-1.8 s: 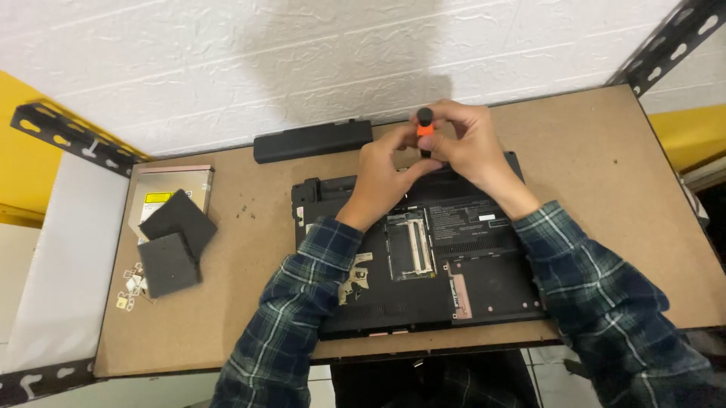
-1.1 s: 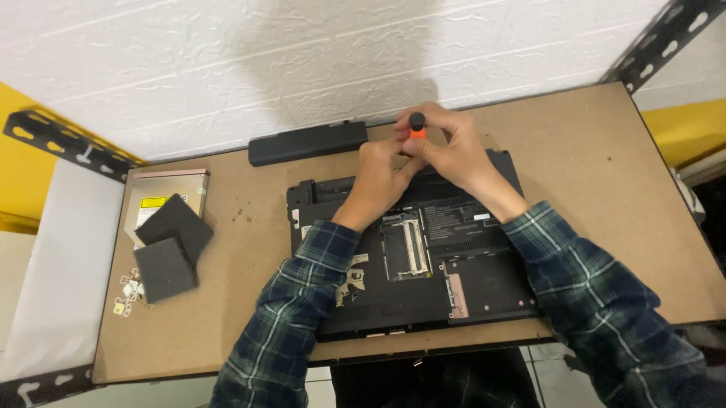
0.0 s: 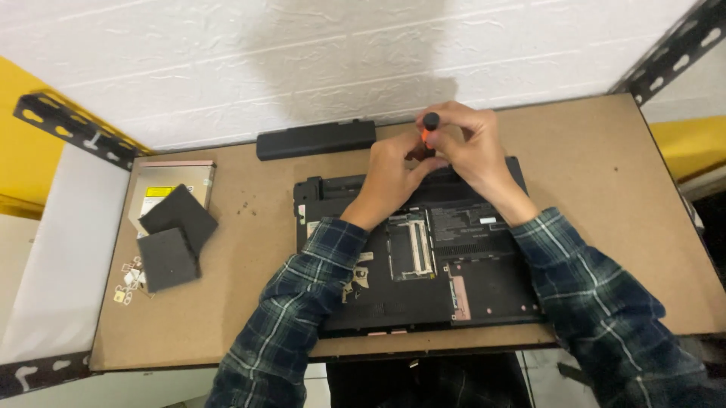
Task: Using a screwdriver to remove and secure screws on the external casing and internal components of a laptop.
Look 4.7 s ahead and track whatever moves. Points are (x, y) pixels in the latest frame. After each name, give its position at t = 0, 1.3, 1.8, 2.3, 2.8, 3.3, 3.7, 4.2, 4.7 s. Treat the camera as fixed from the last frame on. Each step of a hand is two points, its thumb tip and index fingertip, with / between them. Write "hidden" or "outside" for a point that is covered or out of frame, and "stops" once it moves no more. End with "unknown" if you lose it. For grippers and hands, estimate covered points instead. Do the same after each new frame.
orange and black screwdriver: (427, 137) (422, 140) (424, 141) (426, 137) (398, 128) (384, 122) (388, 125) (389, 126) (418, 144)
left hand: (448, 161)/(434, 154) (443, 161)/(432, 155) (441, 161)/(435, 155) (444, 161)/(433, 152) (422, 147)/(419, 136) (411, 135)/(404, 125) (414, 137)/(405, 128) (414, 141)/(407, 131) (434, 161)/(431, 151)
right hand: (415, 136)/(414, 122) (421, 129)/(401, 118) (419, 133)/(404, 125) (409, 146)/(410, 121) (438, 117)/(429, 115) (428, 177)/(426, 174) (429, 179)/(433, 177) (436, 173)/(428, 169) (441, 147)/(433, 141)

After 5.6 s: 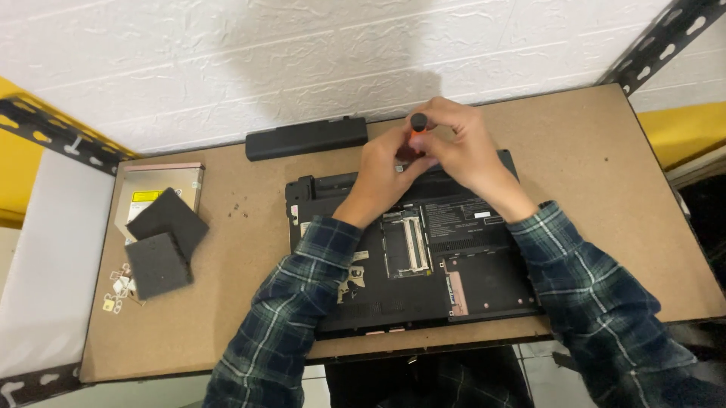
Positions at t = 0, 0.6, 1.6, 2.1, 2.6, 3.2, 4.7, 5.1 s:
orange and black screwdriver: (416, 139) (426, 132) (418, 138) (414, 140) (415, 137) (416, 142) (401, 123) (392, 119)
left hand: (440, 159)/(426, 144) (442, 152)/(443, 143) (437, 159)/(420, 153) (439, 163)/(425, 145) (439, 158)/(430, 141) (432, 161)/(417, 150) (418, 141)/(411, 131) (411, 136)/(403, 126)
right hand: (402, 141)/(404, 132) (423, 117)/(405, 94) (404, 143)/(403, 116) (396, 148)/(397, 124) (415, 130)/(406, 109) (396, 153)/(400, 122) (421, 175)/(421, 170) (425, 169)/(423, 168)

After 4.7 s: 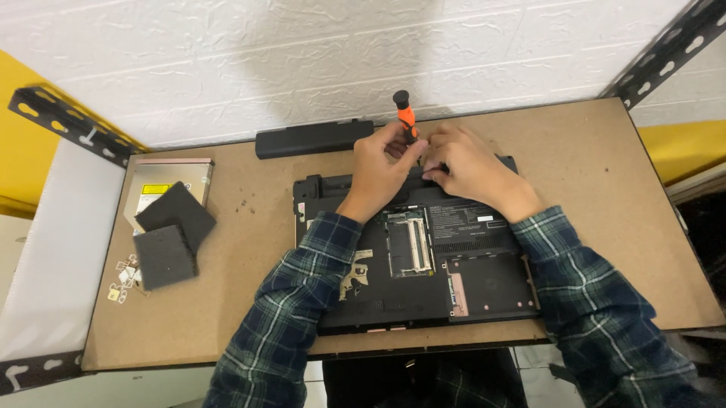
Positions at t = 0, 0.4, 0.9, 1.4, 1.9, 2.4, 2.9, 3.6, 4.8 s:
orange and black screwdriver: (410, 126) (401, 121) (402, 122) (401, 121) (398, 120) (385, 115) (398, 125) (389, 122) (249, 279)
left hand: (426, 144)/(419, 133) (419, 138)/(412, 129) (417, 137)/(412, 127) (417, 137)/(412, 127) (416, 136)/(411, 127) (410, 127)/(405, 118) (421, 138)/(416, 124) (413, 132)/(408, 121) (293, 290)/(279, 279)
right hand: (427, 177)/(426, 172) (430, 172)/(428, 171) (433, 169)/(423, 162) (430, 173)/(423, 162) (430, 164)/(410, 147) (423, 158)/(424, 105) (423, 158)/(426, 105) (419, 159)/(427, 102) (483, 181)/(466, 166)

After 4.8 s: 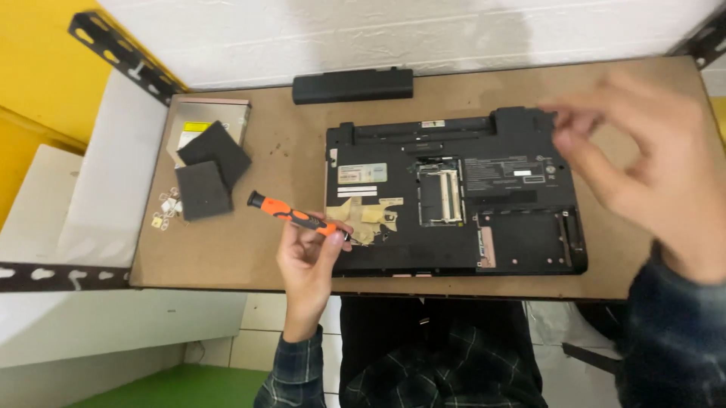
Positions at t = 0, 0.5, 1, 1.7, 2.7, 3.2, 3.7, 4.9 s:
orange and black screwdriver: (298, 216) (313, 217) (324, 237) (343, 254) (368, 260) (371, 265) (369, 259) (351, 260)
left hand: (340, 232)/(326, 220) (349, 228)/(338, 217) (361, 254)/(354, 245) (373, 262)/(362, 259) (388, 264)/(375, 262) (391, 267)/(375, 265) (387, 267)/(380, 263) (379, 268)/(369, 263)
right hand: (560, 130)/(541, 113) (560, 234)/(581, 193) (550, 239)/(572, 199) (547, 239)/(570, 199) (546, 240)/(571, 200) (547, 240)/(572, 200) (548, 239)/(557, 212) (430, 266)/(423, 245)

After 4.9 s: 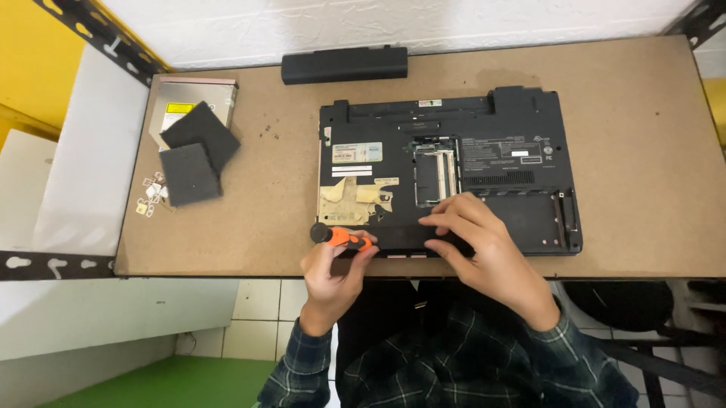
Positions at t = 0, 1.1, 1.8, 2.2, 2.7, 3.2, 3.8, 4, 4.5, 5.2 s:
orange and black screwdriver: (346, 238) (284, 67) (305, 79) (309, 83) (314, 87) (323, 89) (319, 86) (319, 81) (330, 87) (318, 96)
left hand: (375, 246)/(364, 241) (311, 86)/(303, 75) (333, 98)/(321, 87) (334, 102)/(322, 92) (335, 106)/(324, 97) (339, 110)/(331, 101) (336, 104)/(336, 90) (341, 104)/(332, 99) (346, 115)/(349, 94) (341, 127)/(336, 109)
right hand: (427, 244)/(420, 222) (353, 138)/(358, 107) (352, 133)/(356, 106) (352, 132)/(356, 105) (352, 134)/(355, 105) (353, 122)/(353, 99) (302, 67)/(282, 59) (296, 75)/(281, 50) (327, 66)/(300, 55) (294, 95)/(277, 55)

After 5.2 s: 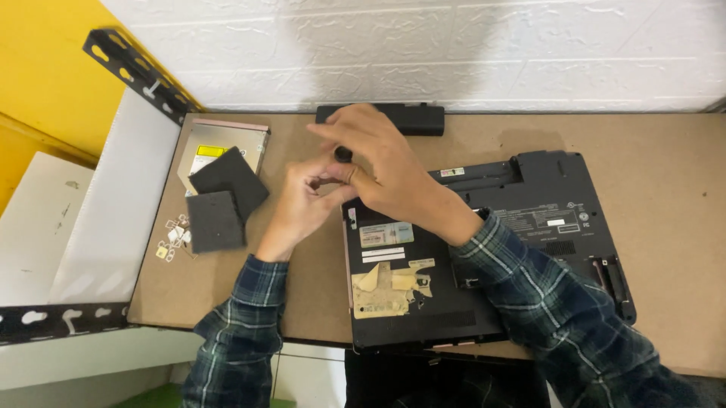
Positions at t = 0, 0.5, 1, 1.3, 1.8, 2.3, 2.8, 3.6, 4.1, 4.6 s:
orange and black screwdriver: (345, 164) (339, 169) (339, 168) (342, 170) (334, 168) (337, 175) (336, 174) (338, 170) (338, 171) (330, 174)
left hand: (365, 191)/(361, 174) (355, 186)/(362, 173) (359, 183)/(363, 169) (362, 191)/(357, 167) (356, 186)/(353, 185) (360, 189)/(359, 181) (355, 189)/(358, 182) (356, 183)/(342, 182) (364, 191)/(345, 174) (360, 186)/(341, 161)
right hand: (322, 167)/(308, 130) (335, 157)/(313, 135) (331, 157)/(309, 130) (332, 155)/(313, 124) (328, 157)/(310, 133) (330, 167)/(319, 147) (327, 162)/(308, 145) (323, 174)/(312, 144) (329, 164)/(312, 130) (321, 163)/(315, 152)

